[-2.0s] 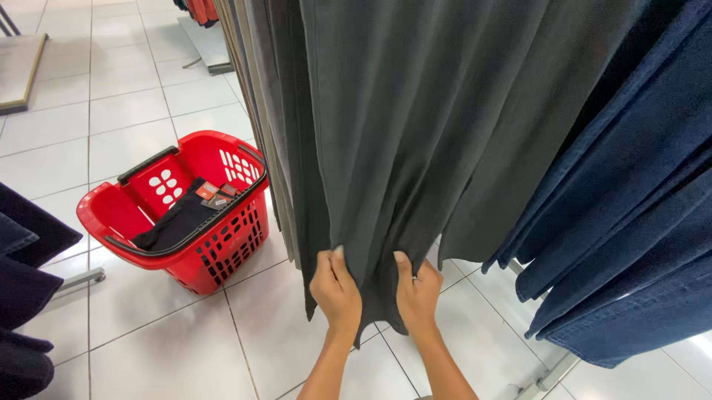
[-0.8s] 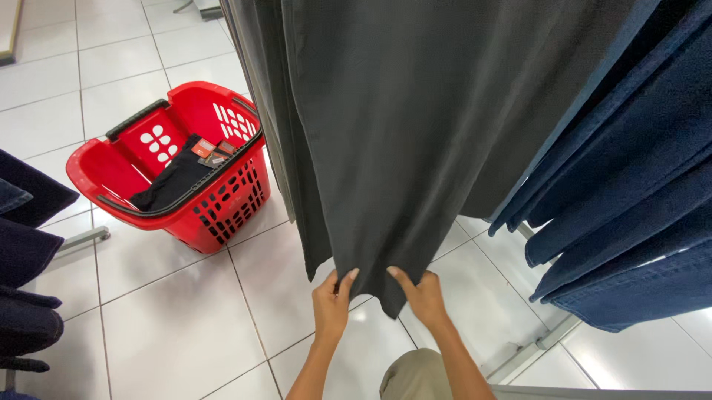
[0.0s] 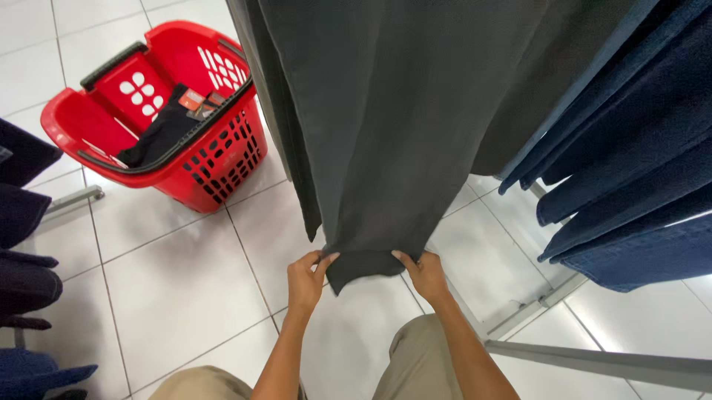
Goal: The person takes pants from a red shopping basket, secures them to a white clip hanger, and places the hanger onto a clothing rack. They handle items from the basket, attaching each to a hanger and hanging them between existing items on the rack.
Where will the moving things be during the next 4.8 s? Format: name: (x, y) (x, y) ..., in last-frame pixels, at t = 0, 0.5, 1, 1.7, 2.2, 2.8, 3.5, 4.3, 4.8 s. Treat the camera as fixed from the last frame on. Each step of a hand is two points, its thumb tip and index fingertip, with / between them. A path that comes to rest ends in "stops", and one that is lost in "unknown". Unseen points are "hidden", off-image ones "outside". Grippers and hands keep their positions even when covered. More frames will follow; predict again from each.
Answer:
dark gray trousers: (400, 106) (386, 131) (373, 103) outside outside outside outside outside outside
left hand: (333, 257)/(332, 260) (335, 278)/(333, 278) (316, 279)/(317, 277) outside outside outside outside/(484, 25) (442, 106)/(431, 140) (424, 130)/(419, 153)
right hand: (402, 253)/(411, 275) (395, 277)/(403, 288) (423, 271)/(419, 268) (460, 254)/(449, 248) outside/(679, 17) outside (706, 63)/(647, 117) (564, 135)/(556, 179) (548, 157)/(531, 199)

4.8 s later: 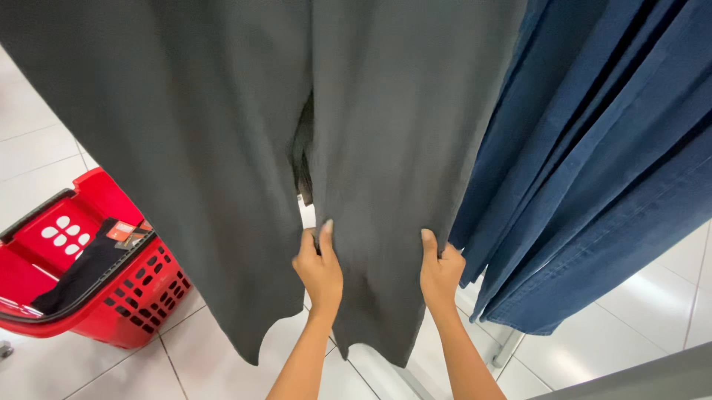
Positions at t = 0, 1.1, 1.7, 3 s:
dark gray trousers: (328, 128) (349, 157) (348, 166) (351, 200)
left hand: (326, 228)/(327, 246) (342, 278)/(340, 284) (341, 305)/(343, 309) (332, 365)/(334, 354)
right hand: (428, 232)/(427, 267) (424, 276)/(433, 306) (417, 297)/(428, 323) (396, 362)/(400, 372)

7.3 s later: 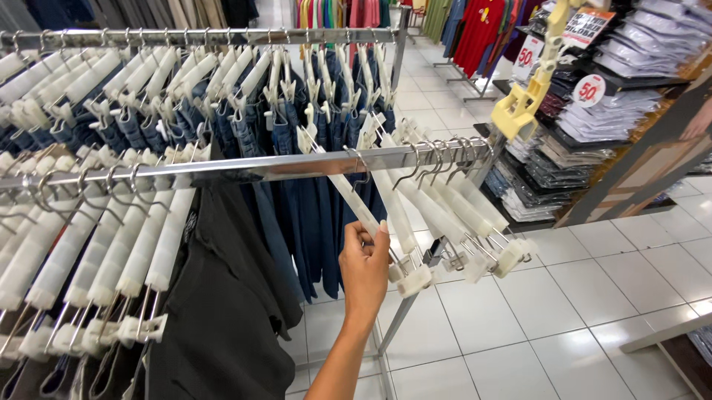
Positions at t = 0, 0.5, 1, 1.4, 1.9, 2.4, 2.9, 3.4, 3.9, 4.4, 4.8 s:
white clip hanger: (356, 206) (316, 212) (293, 356) outside outside outside outside outside outside outside outside
left hand: (382, 228)/(376, 230) (334, 249)/(328, 232) outside/(297, 395) outside outside outside outside outside outside outside outside

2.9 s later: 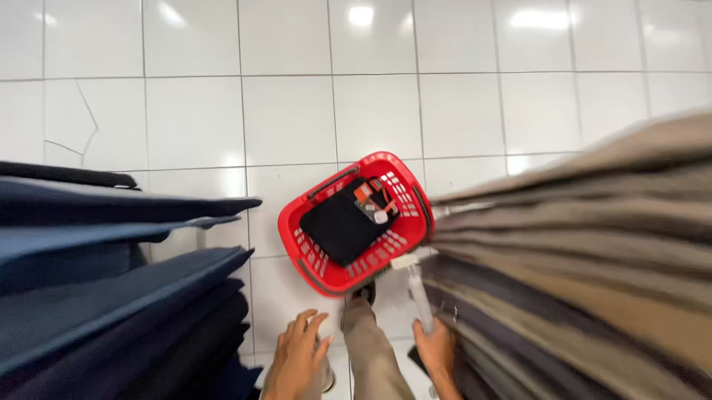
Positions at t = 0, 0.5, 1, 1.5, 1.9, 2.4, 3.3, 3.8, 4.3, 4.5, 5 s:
white clip hanger: (421, 302) (414, 257) (410, 261) (410, 256) (384, 244) (375, 221) (375, 219) (401, 247) (397, 342) (385, 321) (364, 279)
black shorts with orange tags: (343, 224) (343, 224) (338, 224) (351, 220) (326, 242) (319, 248) (320, 244) (326, 241) (348, 241) (349, 248) (360, 254)
left hand: (331, 341)/(327, 320) (366, 237)/(367, 219) (359, 202)/(365, 192) (331, 221)/(335, 223) (287, 257)/(289, 254) (274, 264)/(288, 255) (297, 254)/(286, 252) (287, 227)/(282, 220) (331, 207)/(333, 197) (337, 212)/(332, 201) (351, 222)/(347, 213)
right hand: (418, 325)/(424, 335) (404, 255)/(407, 270) (400, 257)/(406, 266) (401, 258)/(405, 271) (371, 250)/(369, 256) (360, 228)/(386, 219) (367, 228)/(378, 229) (382, 257)/(388, 262) (382, 339)/(385, 343) (370, 320)/(374, 322) (336, 287)/(359, 274)

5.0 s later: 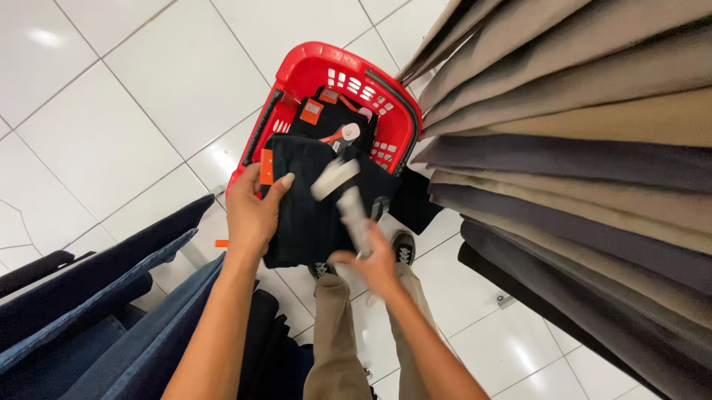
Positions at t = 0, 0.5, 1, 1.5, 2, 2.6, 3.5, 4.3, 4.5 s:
white clip hanger: (357, 226) (360, 211) (387, 175) (435, 133) (357, 57) (327, 102) (257, 121) (243, 115) (245, 124)
black shorts with orange tags: (332, 202) (339, 208) (345, 184) (332, 225) (288, 172) (288, 172) (287, 167) (270, 171) (266, 168)
left hand: (289, 175)/(278, 164) (313, 184)/(312, 179) (364, 241)/(318, 199) (246, 271)/(258, 270) (174, 201)/(187, 205) (226, 203)/(221, 203) (188, 158)/(192, 164) (210, 162)/(192, 152) (197, 162)/(184, 151)
right hand: (328, 255)/(350, 221) (354, 235)/(354, 226) (365, 202)/(362, 203) (411, 158)/(422, 160) (346, 74)/(369, 77) (326, 123)/(347, 112) (268, 122)/(257, 107) (225, 158)/(196, 131) (211, 164)/(188, 146)

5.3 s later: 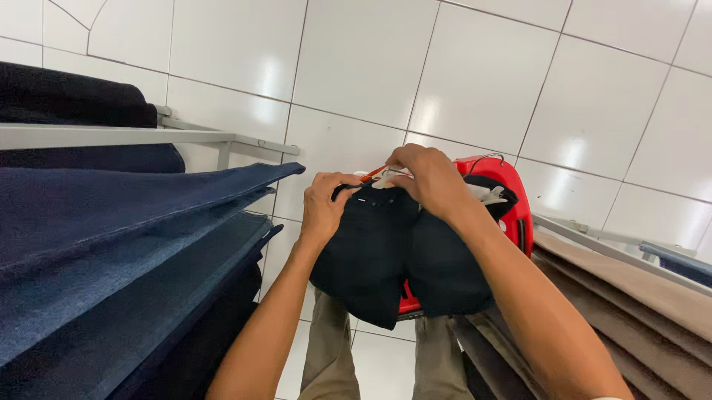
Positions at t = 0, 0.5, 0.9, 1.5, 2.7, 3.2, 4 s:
white clip hanger: (443, 187) (439, 183) (443, 185) (434, 184) (415, 189) (413, 191) (432, 189)
black shorts with orange tags: (405, 250) (403, 252) (402, 250) (404, 249) (405, 253) (414, 257) (435, 255)
left hand: (353, 186)/(360, 181) (350, 184)/(360, 179) (355, 185)/(360, 181) (357, 184)/(358, 180) (337, 185)/(333, 180) (412, 211)/(418, 194) (505, 222)/(513, 200)
right hand: (392, 179)/(391, 165) (386, 184)/(387, 175) (386, 189)/(385, 182) (380, 186)/(377, 174) (478, 205)/(485, 189) (481, 206)/(476, 204) (511, 211)/(505, 217)

